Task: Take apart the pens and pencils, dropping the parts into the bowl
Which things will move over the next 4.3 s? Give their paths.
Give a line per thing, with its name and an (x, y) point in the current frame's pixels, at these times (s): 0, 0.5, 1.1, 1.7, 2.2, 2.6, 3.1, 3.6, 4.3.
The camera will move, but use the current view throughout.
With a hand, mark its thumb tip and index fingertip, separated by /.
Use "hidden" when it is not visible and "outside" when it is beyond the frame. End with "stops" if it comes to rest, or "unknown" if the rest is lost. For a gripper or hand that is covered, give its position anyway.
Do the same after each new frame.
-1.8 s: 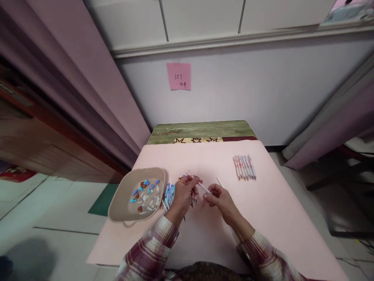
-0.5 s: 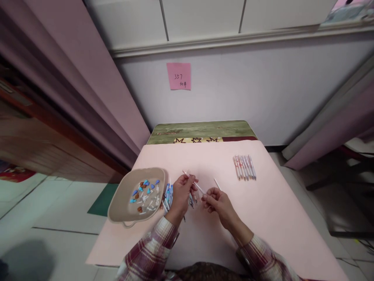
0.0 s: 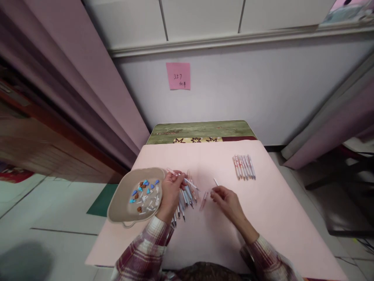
pink and white pen: (178, 176) (190, 184) hidden hidden hidden hidden hidden hidden hidden
pink and white pen: (236, 168) (236, 168) (236, 168) (236, 168) (236, 169) (210, 196) (206, 194) (204, 189) (194, 195)
left hand: (186, 174)/(181, 174) (198, 195)/(194, 195) (193, 192)/(188, 191) (196, 195)/(189, 195) (189, 182)/(186, 184) (209, 186)/(208, 186) (204, 184)/(203, 185) (202, 180)/(199, 182) (191, 183)/(190, 185)
right hand: (212, 192)/(212, 194) (218, 188)/(220, 192) (205, 181)/(203, 181) (228, 176)/(228, 177) (235, 176)/(237, 180) (214, 197)/(208, 204) (211, 192)/(208, 200) (209, 188)/(206, 194) (205, 198)/(210, 196)

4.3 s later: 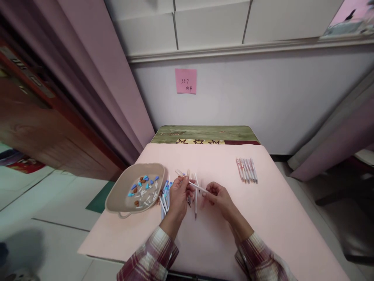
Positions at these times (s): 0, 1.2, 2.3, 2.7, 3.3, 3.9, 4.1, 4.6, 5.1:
pink and white pen: (243, 170) (243, 170) (243, 170) (243, 169) (209, 172) (195, 181) (195, 182) (197, 184) (190, 180)
left hand: (189, 177)/(189, 180) (191, 187)/(189, 188) (196, 206)/(194, 201) (200, 205)/(195, 203) (194, 179)/(192, 177) (197, 177)/(198, 181) (197, 178)/(197, 181) (198, 178)/(198, 181) (191, 176)/(190, 179)
right hand: (202, 193)/(208, 193) (206, 187)/(204, 187) (210, 188)/(208, 191) (241, 175)/(243, 176) (219, 178)/(218, 183) (204, 189)/(203, 190) (203, 191)/(205, 194) (206, 186)/(204, 196) (203, 193)/(209, 192)

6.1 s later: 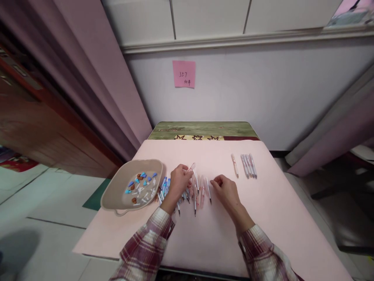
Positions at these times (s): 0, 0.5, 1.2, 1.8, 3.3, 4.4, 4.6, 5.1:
peach patterned pen: (235, 165) (235, 165) (195, 179) (196, 177) (172, 166) hidden hidden hidden
lilac and white pen: (245, 166) (245, 166) (245, 166) (245, 166) (245, 166) (245, 166) (246, 164) (216, 165)
left hand: (192, 172)/(191, 170) (193, 180)/(189, 178) (197, 173)/(196, 174) (197, 172)/(196, 176) (184, 165)/(179, 166) (194, 178)/(195, 177) (198, 177)/(193, 175) (195, 170)/(194, 169)
right hand: (212, 181)/(213, 185) (236, 173)/(240, 173) (208, 179)/(204, 193) (202, 186)/(206, 185) (216, 175)/(217, 184) (226, 173)/(228, 178) (243, 171)/(246, 172) (222, 172)/(222, 175)

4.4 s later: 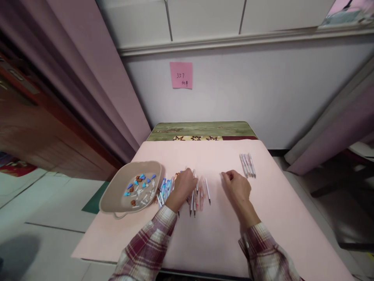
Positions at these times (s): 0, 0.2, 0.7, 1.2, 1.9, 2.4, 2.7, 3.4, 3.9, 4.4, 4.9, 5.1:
lilac and white pen: (243, 165) (244, 163) (213, 165) (195, 175) (195, 176) (194, 176) (192, 176) (167, 165) (190, 168) hidden hidden hidden
left hand: (193, 179)/(193, 178) (196, 178)/(192, 176) (193, 171)/(192, 170) (199, 172)/(198, 176) (199, 173)/(197, 176) (198, 173)/(196, 176) (194, 171)/(192, 175) (177, 164)/(173, 166) (195, 171)/(193, 171) (194, 178)/(191, 178) (182, 173)/(180, 175) (183, 173)/(181, 176)
right hand: (225, 173)/(226, 178) (242, 171)/(245, 172) (220, 172)/(221, 176) (203, 186)/(206, 187) (204, 183)/(203, 188) (203, 185)/(205, 187) (203, 184)/(204, 188) (212, 181)/(213, 187) (211, 180)/(211, 184) (242, 169)/(244, 171) (247, 171)/(250, 172) (250, 172)/(251, 173)

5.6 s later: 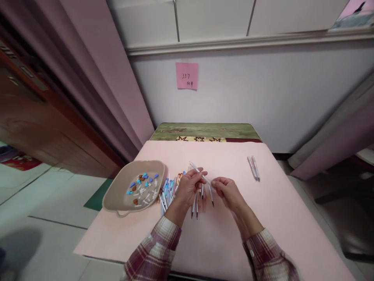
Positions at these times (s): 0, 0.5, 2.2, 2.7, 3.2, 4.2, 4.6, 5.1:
lilac and white pen: (200, 174) (199, 173) (182, 168) (196, 167) (187, 164) hidden hidden hidden
lilac and white pen: (252, 168) (252, 168) (252, 168) (252, 168) (252, 168) (253, 166) (248, 167) (203, 173)
left hand: (204, 173)/(202, 170) (203, 171)/(201, 172) (189, 167)/(185, 167) (202, 173)/(199, 173) (193, 170)/(192, 167) (204, 188)/(201, 186) (195, 177)/(190, 179) (203, 172)/(201, 169)
right hand: (213, 180)/(214, 184) (209, 183)/(207, 187) (213, 183)/(212, 186) (217, 180)/(216, 185) (216, 182)/(216, 185) (252, 173)/(256, 174) (254, 172)/(256, 175) (210, 179)/(210, 181)

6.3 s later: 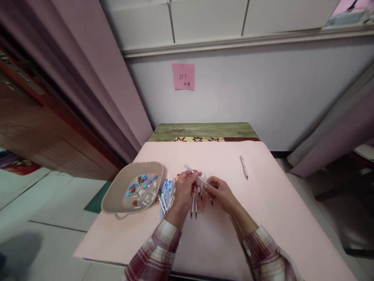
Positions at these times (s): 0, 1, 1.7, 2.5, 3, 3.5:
lilac and white pen: (198, 176) (183, 172) (189, 173) hidden hidden hidden
lilac and white pen: (244, 167) (244, 167) (244, 167) (244, 166) (198, 173) (199, 177)
left hand: (199, 173)/(197, 173) (188, 169)/(187, 174) (197, 174)/(193, 181) (206, 196)/(199, 194) (202, 174)/(201, 174) (200, 174)/(199, 176)
right hand: (205, 184)/(208, 188) (211, 178)/(209, 182) (210, 181)/(208, 183) (244, 173)/(246, 174) (207, 183)/(204, 186) (206, 186)/(208, 184)

